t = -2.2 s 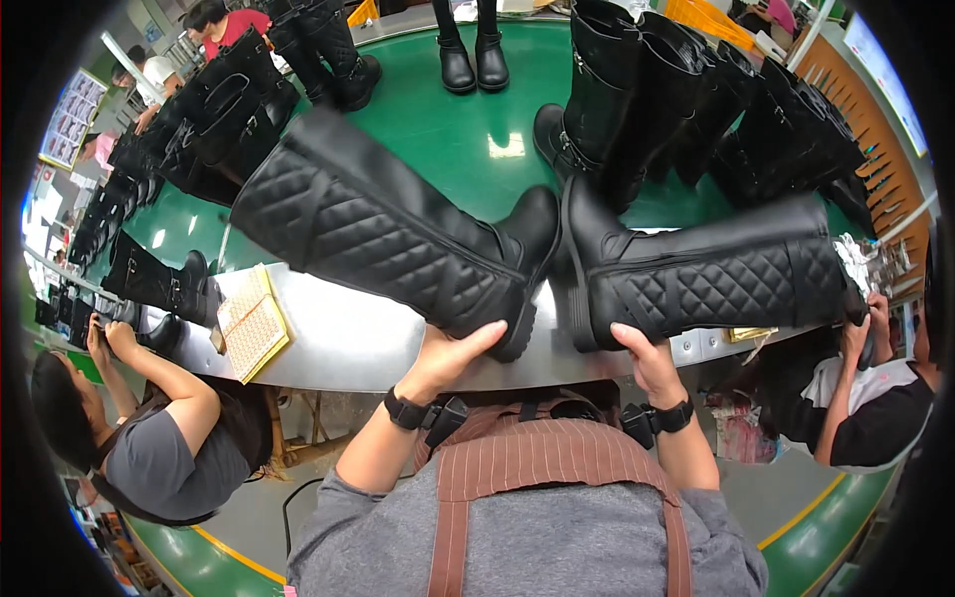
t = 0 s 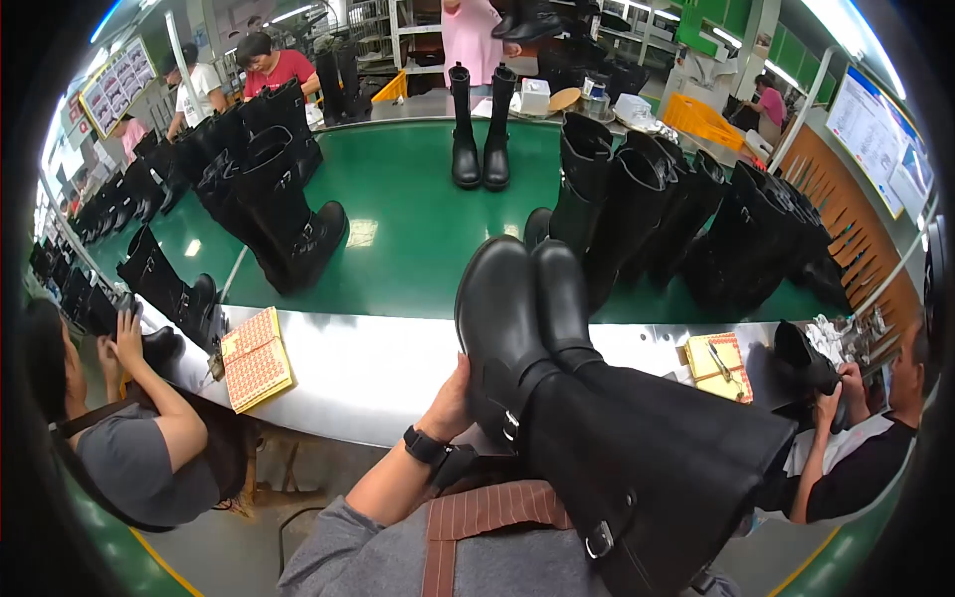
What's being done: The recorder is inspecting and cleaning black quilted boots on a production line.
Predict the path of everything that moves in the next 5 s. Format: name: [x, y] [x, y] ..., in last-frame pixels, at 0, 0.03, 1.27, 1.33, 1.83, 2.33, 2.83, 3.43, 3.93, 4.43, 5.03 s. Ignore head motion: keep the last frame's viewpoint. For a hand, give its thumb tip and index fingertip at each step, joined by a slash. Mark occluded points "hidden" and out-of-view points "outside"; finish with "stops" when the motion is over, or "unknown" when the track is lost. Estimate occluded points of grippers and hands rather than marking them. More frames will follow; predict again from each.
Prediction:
black quilted boot: [612, 433] [610, 432] [398, 257] [401, 261] [403, 265] [383, 260] [421, 251] [433, 239] [449, 273] [492, 285] [561, 359]
black quilted boot: [567, 310] [565, 311] [497, 242] [499, 247] [502, 252] [542, 242] [569, 235] [581, 241] [585, 272] [564, 301] [628, 413]
left hand: [455, 348]/[497, 350] [454, 349]/[496, 349] [372, 367]/[402, 346] [373, 369]/[402, 346] [383, 382]/[420, 362] [379, 381]/[379, 346] [387, 352]/[392, 329] [405, 364]/[406, 330] [425, 383]/[423, 348] [424, 369]/[464, 354] [467, 379]/[496, 378]
right hand: [571, 332]/[530, 332] [572, 333]/[530, 332] [554, 339]/[515, 334] [553, 341]/[513, 334] [547, 361]/[502, 349] [560, 378]/[547, 341] [590, 358]/[568, 345] [590, 365]/[567, 351] [591, 390]/[575, 363] [538, 402]/[548, 363] [654, 368]/[618, 179]

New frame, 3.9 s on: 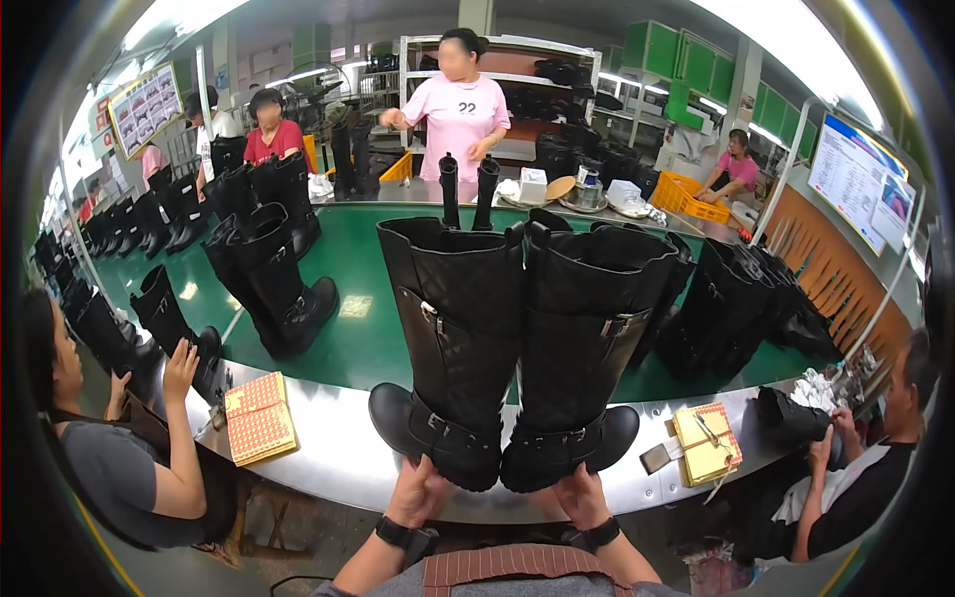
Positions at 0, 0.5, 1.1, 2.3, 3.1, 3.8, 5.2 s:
black quilted boot: [452, 358] [492, 370] [556, 436] [390, 204] [403, 215] stops
black quilted boot: [575, 358] [555, 385] [613, 483] [362, 210] [370, 216] stops
left hand: [427, 456]/[424, 425] [426, 443]/[463, 432] [465, 455]/[492, 454] [353, 399]/[370, 396] [356, 407]/[369, 404] [367, 415]/[370, 408] [365, 391]/[374, 389]
right hand: [582, 463]/[566, 440] [532, 476]/[540, 441] [633, 435]/[600, 287] [399, 161]/[419, 152] [496, 184]/[501, 167] [495, 188]/[481, 173] [573, 492]/[584, 498]

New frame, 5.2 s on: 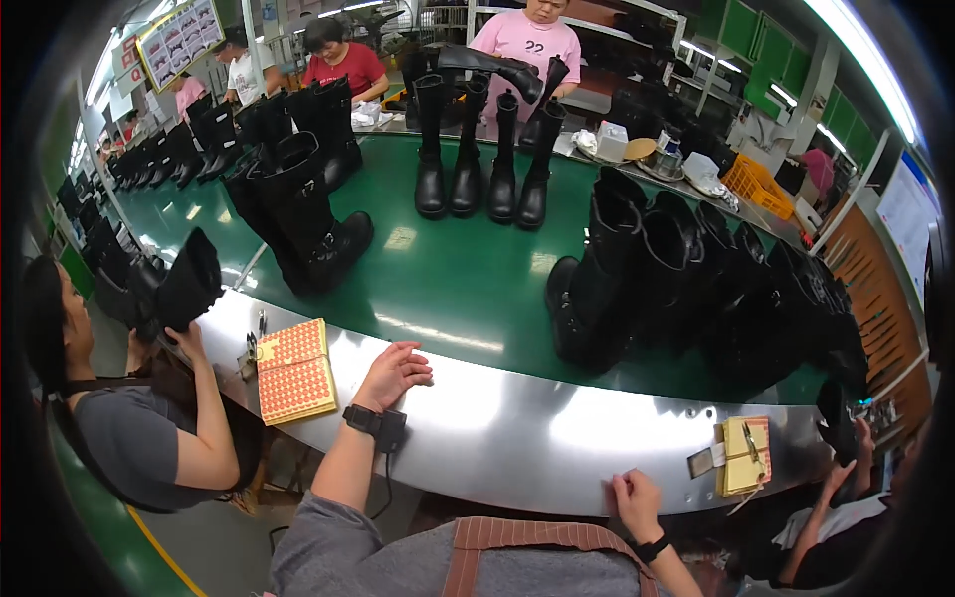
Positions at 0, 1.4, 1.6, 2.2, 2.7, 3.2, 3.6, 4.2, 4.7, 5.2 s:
black quilted boot: [594, 276] [540, 375] [568, 381] [589, 406] [532, 441] [584, 459] [615, 483] [610, 494] [585, 394] [498, 375]
black quilted boot: [642, 296] [733, 416] [719, 409] [750, 426] stops
left hand: [413, 349]/[422, 345] [565, 452]/[566, 444] [570, 469]/[543, 474] [597, 553]/[625, 533] [443, 586]/[485, 576] [524, 578]/[550, 576] [539, 580]/[568, 579] [545, 583]/[570, 579] [556, 427]/[581, 423] [537, 488]/[529, 456]
right hand: [612, 479]/[620, 485] [702, 451]/[712, 438] [686, 462]/[710, 446] [626, 434]/[643, 379] [620, 359]/[580, 376] [634, 554]/[654, 515] [748, 517]/[635, 537] [739, 508]/[664, 529] [647, 418]/[651, 377] [554, 465]/[557, 461]

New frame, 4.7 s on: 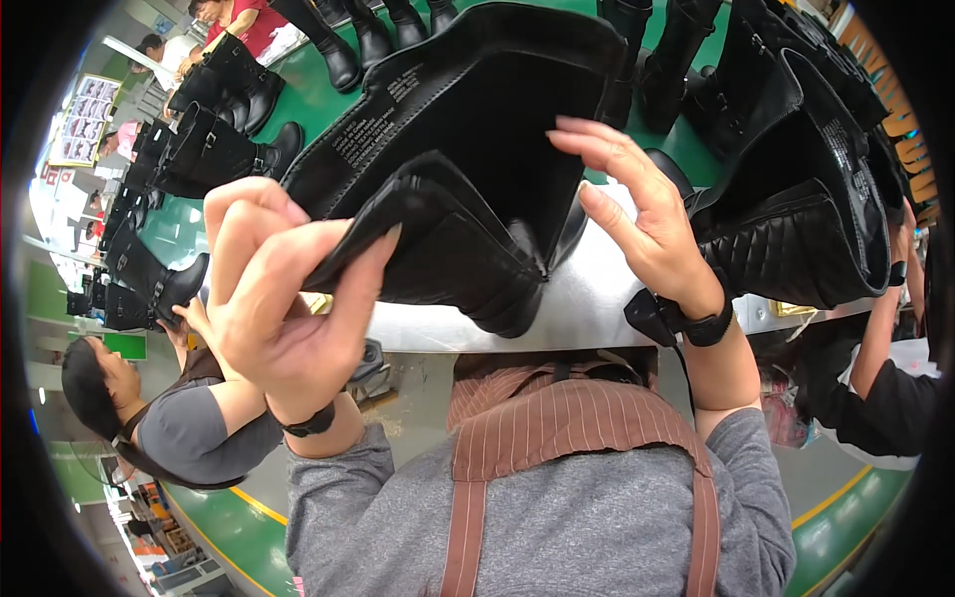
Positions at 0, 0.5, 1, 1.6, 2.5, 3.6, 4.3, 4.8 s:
black quilted boot: [463, 187] [455, 194] [457, 182] [459, 193] [468, 189] [402, 200] [388, 190] [388, 190]
black quilted boot: [783, 209] [783, 209] [783, 209] [783, 209] [783, 209] [783, 209] [741, 199] [748, 202]
left hand: [377, 238]/[356, 221] [520, 322]/[502, 286] [514, 313]/[500, 284] [516, 307]/[499, 283] [517, 304]/[504, 284] [474, 277]/[427, 258] [642, 274]/[628, 266] [682, 258]/[679, 286]
right hand: [576, 200]/[567, 142] [538, 291]/[546, 286] [536, 288]/[555, 287] [536, 281]/[550, 276] [538, 278]/[540, 307] [694, 351]/[717, 348] [685, 277]/[682, 257] [664, 290]/[673, 253]

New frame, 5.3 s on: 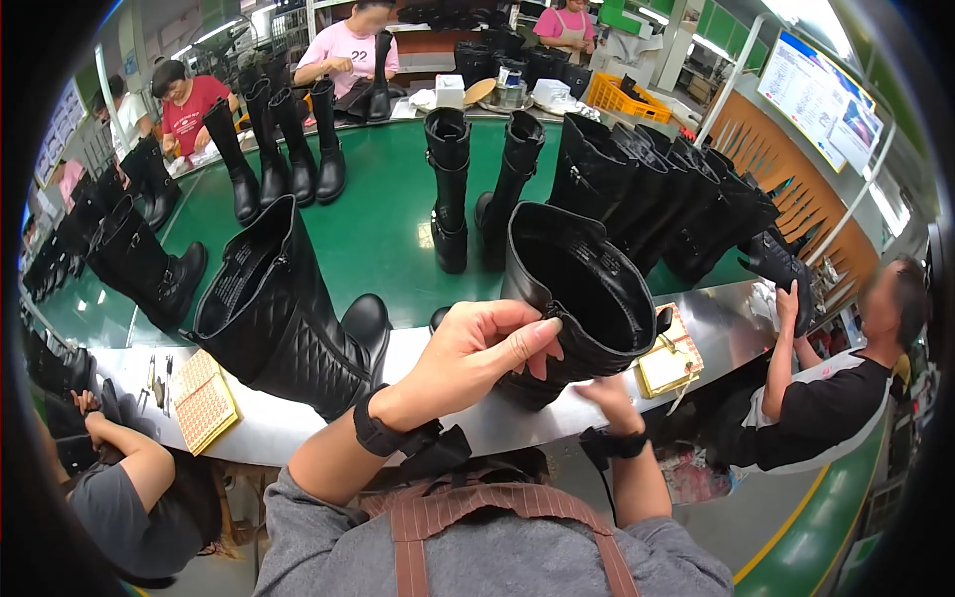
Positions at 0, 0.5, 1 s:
left hand: [552, 324]/[554, 353] [559, 305]/[559, 325] [555, 222]/[552, 203]
right hand: [561, 381]/[579, 318] [617, 334]/[672, 298] [618, 343]/[678, 278]

